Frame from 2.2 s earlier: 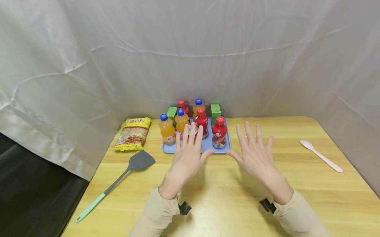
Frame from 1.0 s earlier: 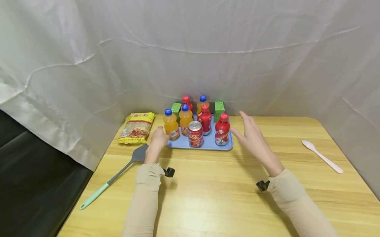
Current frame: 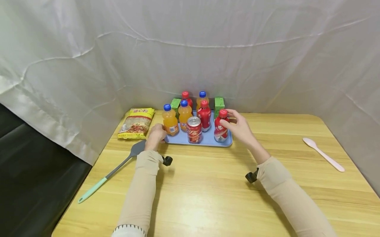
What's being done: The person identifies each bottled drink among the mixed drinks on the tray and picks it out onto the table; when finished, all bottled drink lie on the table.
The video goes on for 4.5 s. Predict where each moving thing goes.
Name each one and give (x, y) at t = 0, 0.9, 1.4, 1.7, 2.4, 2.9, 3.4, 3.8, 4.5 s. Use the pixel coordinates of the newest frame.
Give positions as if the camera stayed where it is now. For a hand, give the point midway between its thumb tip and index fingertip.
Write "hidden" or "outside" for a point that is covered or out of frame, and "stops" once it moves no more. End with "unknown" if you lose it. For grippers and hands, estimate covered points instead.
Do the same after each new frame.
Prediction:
red drink bottle with red cap: (221, 126) (222, 126) (222, 126) (226, 118) (240, 109) (244, 106) stops
right hand: (223, 115) (221, 121) (222, 121) (226, 116) (241, 104) (247, 100) stops

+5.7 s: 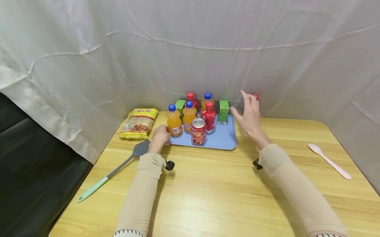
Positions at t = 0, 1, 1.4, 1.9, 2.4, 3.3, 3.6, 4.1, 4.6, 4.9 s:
red drink bottle with red cap: (209, 118) (209, 118) (209, 118) (209, 117) (209, 118) (223, 109) (233, 108) (253, 110) (263, 111) (268, 110)
right hand: (237, 99) (214, 111) (211, 114) (210, 114) (210, 115) (225, 105) (234, 104) (254, 103) (266, 104) (270, 104)

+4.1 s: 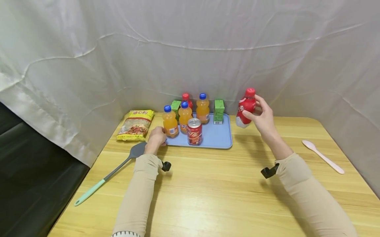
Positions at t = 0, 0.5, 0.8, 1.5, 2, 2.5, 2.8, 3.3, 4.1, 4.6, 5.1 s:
red drink bottle with red cap: (246, 109) (257, 109) stops
right hand: (248, 102) (259, 103) (263, 103) (264, 103) (264, 104) (263, 103) (263, 104) (269, 97) (230, 96) (214, 99) (207, 102)

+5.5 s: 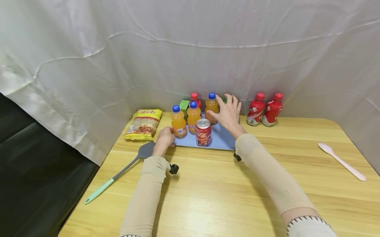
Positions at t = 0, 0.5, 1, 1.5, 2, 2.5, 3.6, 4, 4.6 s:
orange soda bottle with blue cap: (212, 109) (212, 110) (213, 107) (220, 106) (237, 109) (264, 110) (294, 115) stops
right hand: (212, 103) (213, 103) (214, 100) (221, 96) (239, 98) (267, 98) (298, 104) stops

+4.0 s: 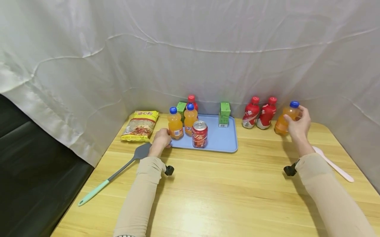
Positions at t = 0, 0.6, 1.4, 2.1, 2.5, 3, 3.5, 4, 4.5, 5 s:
orange soda bottle with blue cap: (191, 119) (191, 119) (191, 119) (191, 119) (191, 119) (191, 119) (191, 119) (192, 116) (204, 105) (218, 102)
right hand: (292, 108) (293, 107) (285, 97) (217, 99) (202, 103) (193, 110) (191, 113) (192, 109) (203, 97) (217, 93)

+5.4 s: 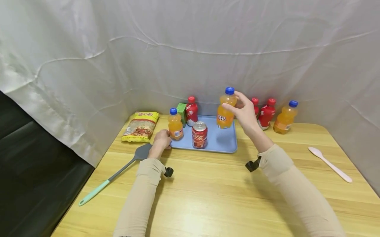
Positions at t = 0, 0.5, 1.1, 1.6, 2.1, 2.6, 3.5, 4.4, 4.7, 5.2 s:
orange soda bottle with blue cap: (227, 108) (243, 112) (251, 121) (253, 124) stops
right hand: (228, 97) (244, 103) (252, 111) (255, 115) (255, 115) (258, 112) (192, 113) (177, 117) stops

